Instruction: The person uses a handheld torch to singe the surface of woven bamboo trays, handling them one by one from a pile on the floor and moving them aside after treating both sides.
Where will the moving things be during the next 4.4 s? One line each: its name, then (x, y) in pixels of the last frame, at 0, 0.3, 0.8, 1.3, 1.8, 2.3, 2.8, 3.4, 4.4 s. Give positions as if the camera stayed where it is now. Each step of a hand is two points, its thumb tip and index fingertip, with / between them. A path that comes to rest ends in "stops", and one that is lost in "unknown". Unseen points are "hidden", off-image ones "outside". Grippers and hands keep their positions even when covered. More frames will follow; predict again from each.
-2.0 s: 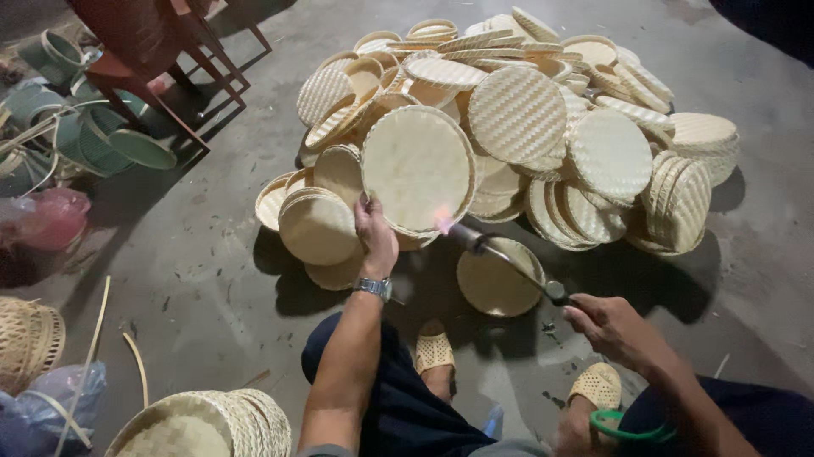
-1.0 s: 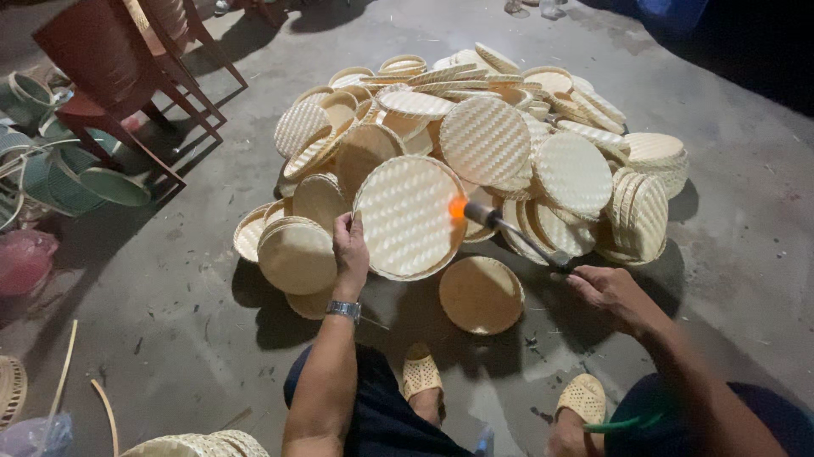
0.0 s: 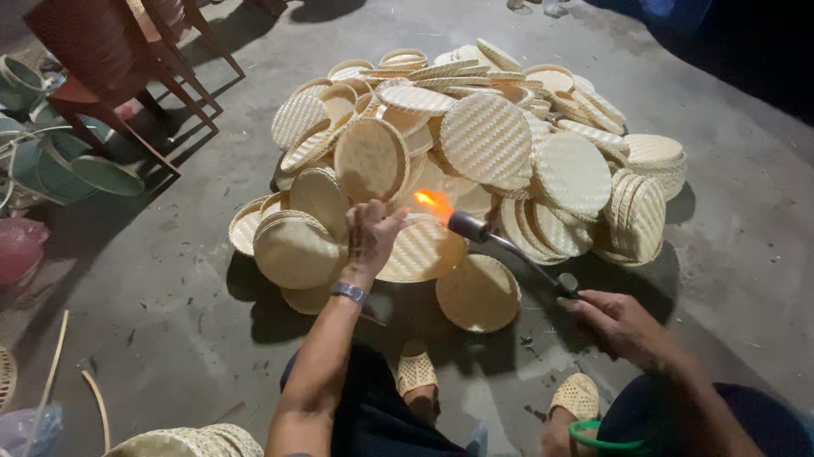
gas torch with green hose: (534, 267) (548, 275) (527, 265) (518, 246) (501, 248) (492, 249) (517, 254) (507, 261) (501, 217)
round woven bamboo tray: (417, 248) (413, 253) (427, 247) (417, 237) (414, 223) (413, 217) (401, 204) (389, 206) (399, 205)
left hand: (400, 223)/(404, 215) (399, 231)/(406, 214) (409, 238)/(410, 219) (381, 224)/(389, 219) (373, 218)/(382, 210) (365, 214)/(375, 206) (347, 212)/(355, 203) (342, 214)/(347, 204) (362, 212)/(368, 202)
right hand: (578, 304)/(563, 307) (587, 312)/(580, 322) (566, 301)/(557, 307) (540, 279)/(541, 298) (539, 288)/(528, 293) (534, 287)/(524, 288) (547, 288)/(536, 290) (547, 292)/(541, 299) (532, 259)/(526, 261)

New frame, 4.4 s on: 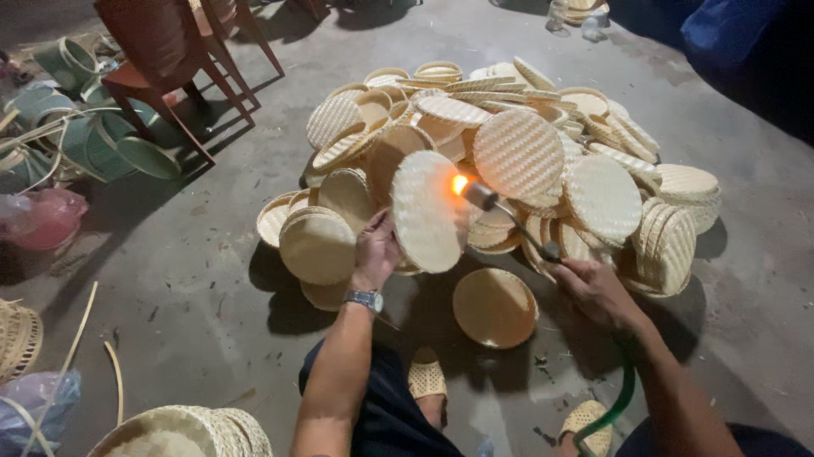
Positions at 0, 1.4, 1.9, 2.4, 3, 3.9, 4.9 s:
gas torch with green hose: (528, 234) hidden hidden (619, 168) (715, 239) (686, 246) (670, 245)
round woven bamboo tray: (430, 211) outside outside outside hidden hidden hidden
round woven bamboo tray: (495, 307) (495, 307) (495, 307) (495, 307) (495, 307) (508, 299) (524, 284)
left hand: (389, 215)/(395, 206) outside/(233, 454) outside/(221, 453) (275, 345)/(260, 327) (463, 322)/(441, 323) (462, 335)/(463, 343) (495, 310)/(494, 312)

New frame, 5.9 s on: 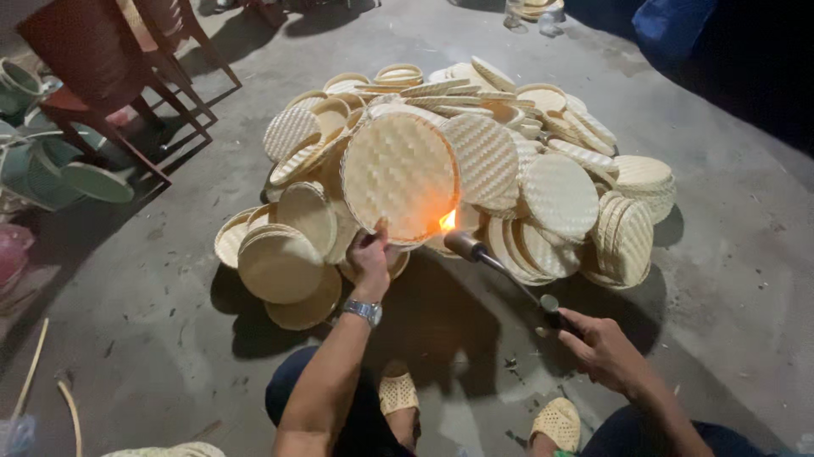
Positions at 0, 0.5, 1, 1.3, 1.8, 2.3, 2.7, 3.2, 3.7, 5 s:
gas torch with green hose: (521, 282) (528, 260) (539, 248) (541, 239) (541, 233) (508, 227) (530, 239) (585, 219) (607, 214) (503, 264)
round woven bamboo tray: (401, 178) (401, 199) (405, 208) (410, 215) (417, 233) (422, 247) (423, 234) (439, 215) (502, 267) (426, 238)
left hand: (384, 227)/(382, 222) (378, 237)/(376, 234) (372, 237)/(372, 231) (374, 236)/(372, 234) (382, 237)/(379, 239) (390, 241)/(390, 236) (395, 239)/(397, 231) (411, 251)/(410, 244) (444, 278)/(451, 273) (387, 240)/(391, 236)
right hand: (557, 335)/(554, 313) (564, 310)/(554, 294) (578, 289)/(570, 272) (584, 289)/(578, 271) (579, 278)/(576, 262) (559, 269)/(550, 255) (559, 289)/(556, 264) (562, 275)/(571, 287) (572, 274)/(580, 276) (541, 313)/(534, 305)

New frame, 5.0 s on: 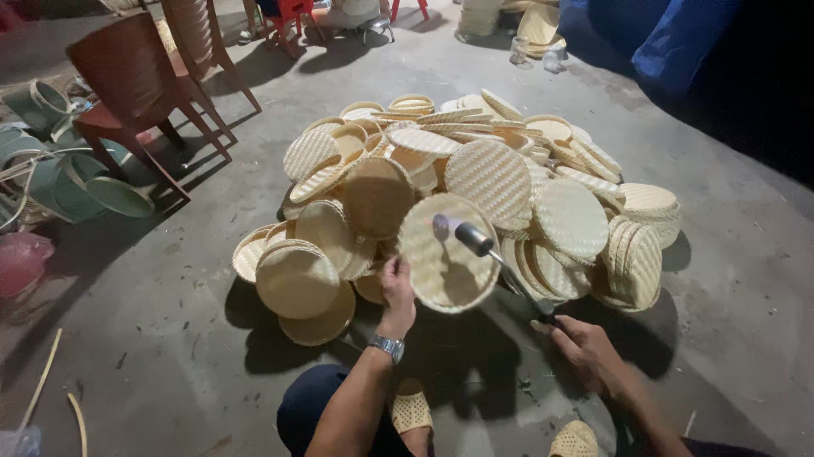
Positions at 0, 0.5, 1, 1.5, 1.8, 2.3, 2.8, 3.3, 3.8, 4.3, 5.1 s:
gas torch with green hose: (519, 282) (505, 317) (517, 294) (527, 290) (534, 269) (540, 260) (512, 244) (501, 308) (577, 229) (562, 247) (533, 286)
round woven bamboo tray: (448, 253) (404, 219) (407, 221) (408, 224) (412, 230) (420, 238) (437, 252) (438, 244) (471, 274) (501, 322) (439, 274)
left hand: (404, 257)/(407, 253) (366, 253)/(366, 249) (361, 251)/(363, 244) (359, 249)/(362, 245) (361, 248)/(361, 243) (370, 248)/(372, 248) (385, 249)/(389, 248) (383, 249)/(389, 247) (402, 260)/(407, 258) (445, 280)/(429, 274) (428, 276)/(429, 266)
right hand: (558, 330)/(550, 323) (544, 360)/(543, 366) (552, 341)/(551, 334) (562, 327)/(563, 326) (571, 310)/(572, 310) (576, 298)/(569, 304) (557, 286)/(546, 284) (541, 336)/(546, 350) (567, 278)/(571, 285) (560, 295)/(564, 299) (571, 332)/(570, 350)

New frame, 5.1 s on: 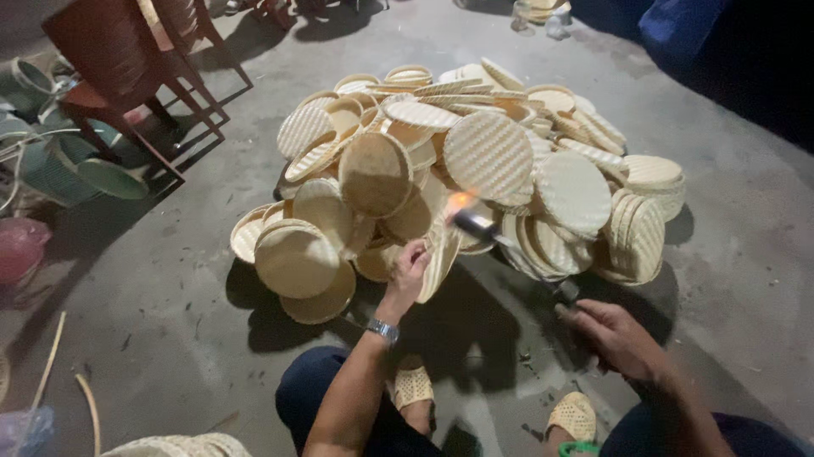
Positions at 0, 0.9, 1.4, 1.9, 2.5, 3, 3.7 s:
gas torch with green hose: (534, 261) (534, 265) (491, 289) (514, 293) (542, 213) (551, 244) (496, 261)
round woven bamboo tray: (439, 251) (447, 251) (434, 228) (406, 208) (422, 219) (417, 208) (435, 222)
left hand: (428, 254)/(429, 244) (405, 242)/(393, 225) (381, 239)/(387, 226) (357, 238)/(360, 226) (363, 233)/(376, 228) (358, 237)/(364, 224) (384, 235)/(393, 225)
right hand: (571, 307)/(570, 324) (558, 313)/(549, 321) (535, 332)/(530, 340) (560, 334)/(554, 339) (590, 257)/(578, 258) (593, 294)/(579, 295) (548, 297)/(544, 296)

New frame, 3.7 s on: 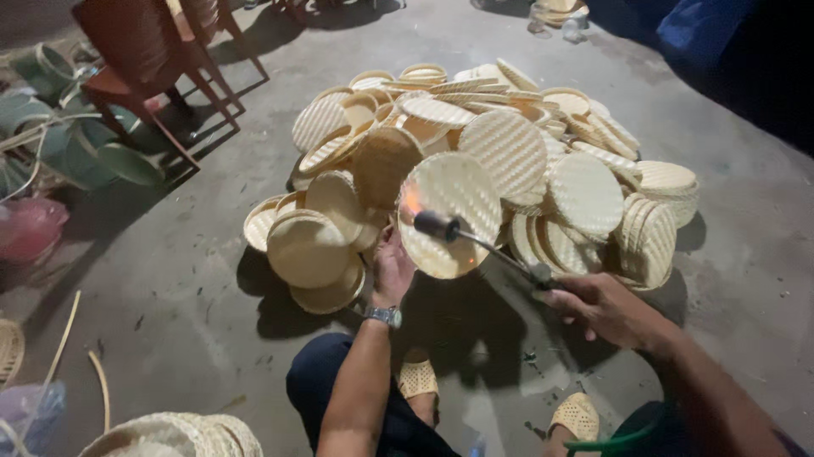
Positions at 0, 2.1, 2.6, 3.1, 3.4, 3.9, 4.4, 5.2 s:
gas torch with green hose: (506, 258) hidden hidden hidden (668, 201) (714, 232) (683, 236) (568, 246)
round woven bamboo tray: (449, 215) outside outside (141, 435) stops
round woven bamboo tray: (502, 152) (502, 152) (502, 152) (502, 152) (502, 152) (502, 152) (501, 152) (438, 207)
left hand: (396, 227)/(405, 218) outside/(191, 451) outside (239, 438)/(202, 419) (344, 271)/(333, 249) (469, 200)/(448, 206) (482, 184)/(474, 192) (377, 198)/(386, 194)

